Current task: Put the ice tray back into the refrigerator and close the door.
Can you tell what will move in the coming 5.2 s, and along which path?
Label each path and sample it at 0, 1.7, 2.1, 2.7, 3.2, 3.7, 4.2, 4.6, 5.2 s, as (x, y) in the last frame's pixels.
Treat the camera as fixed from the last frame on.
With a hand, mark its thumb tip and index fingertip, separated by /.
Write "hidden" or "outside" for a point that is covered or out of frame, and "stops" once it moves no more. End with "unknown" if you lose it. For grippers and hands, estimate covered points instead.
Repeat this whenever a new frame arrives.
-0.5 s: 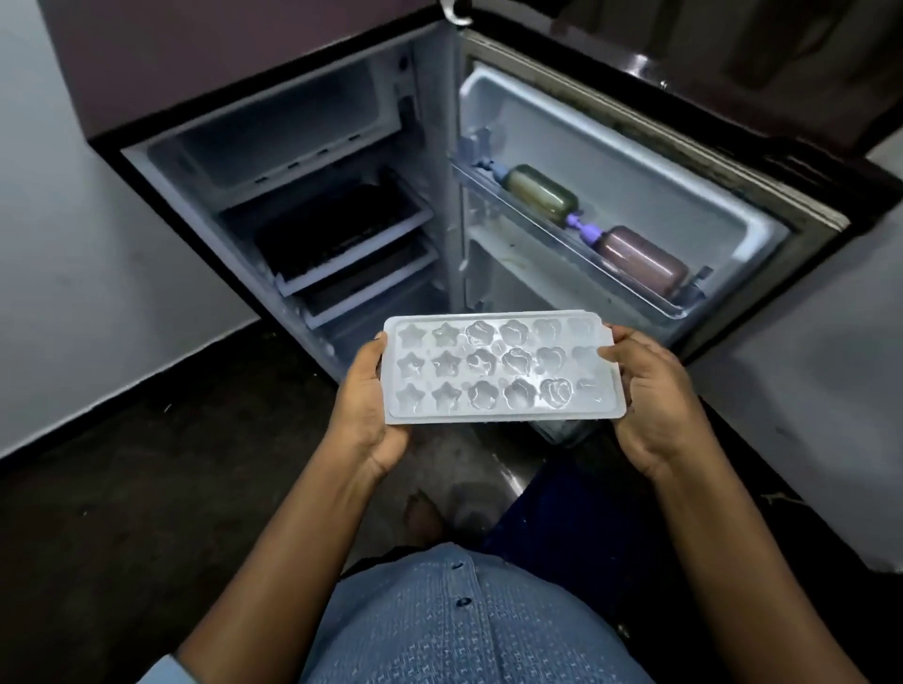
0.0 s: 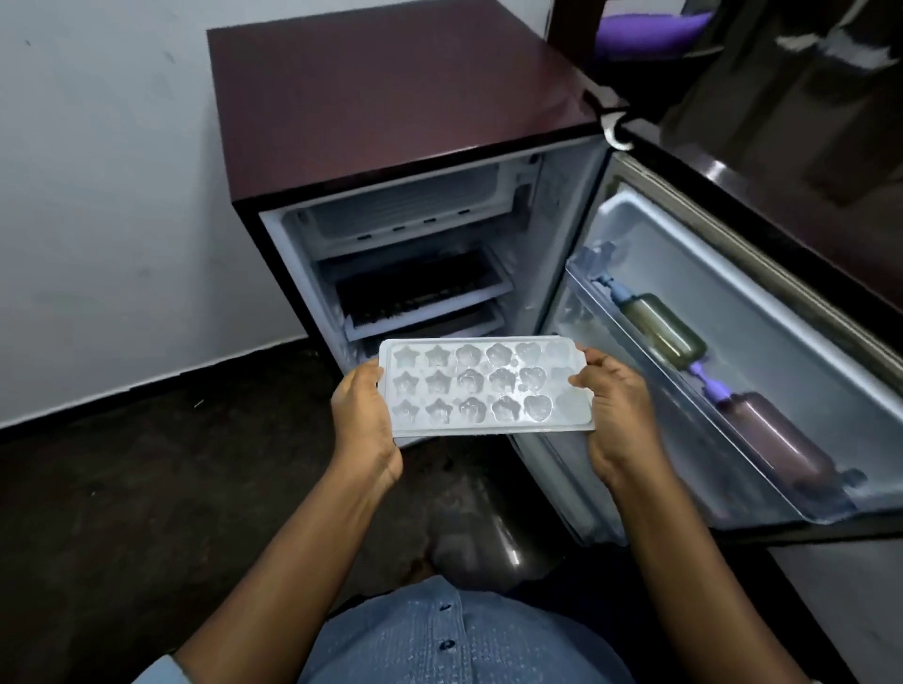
white plastic ice tray: (485, 385) hidden (399, 198) (398, 193) (393, 184) (403, 199) stops

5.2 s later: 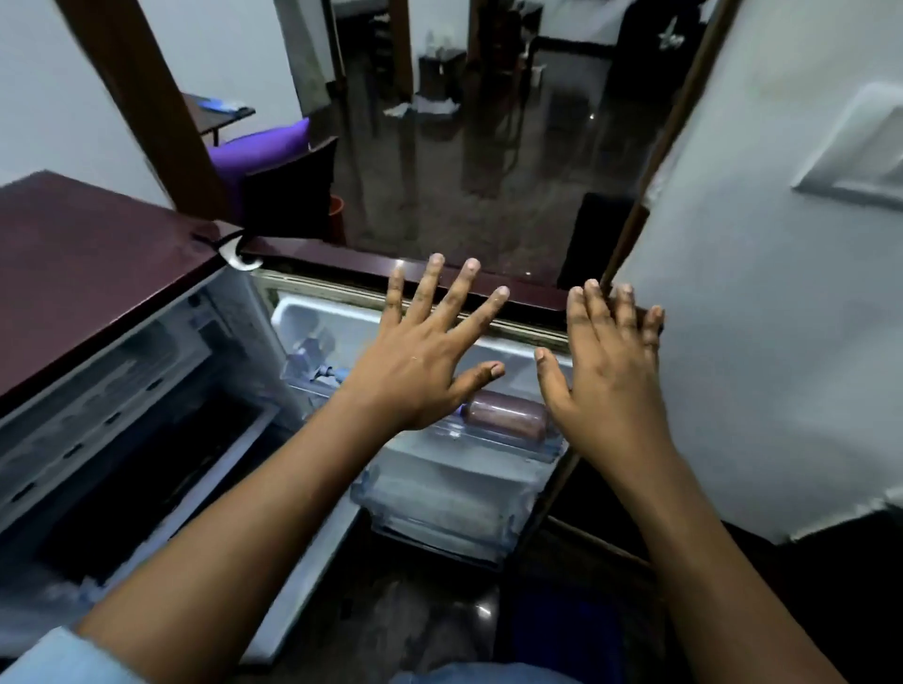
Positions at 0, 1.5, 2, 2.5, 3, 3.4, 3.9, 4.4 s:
maroon refrigerator door: (451, 395) (257, 483) (135, 474) (100, 479) (92, 484) (80, 491) (74, 493) (29, 512)
left hand: (501, 364)/(498, 288) (210, 503)/(280, 456) (11, 523)/(94, 477) outside outside outside outside outside
right hand: (544, 349)/(582, 292) outside/(267, 682) outside outside outside outside outside outside

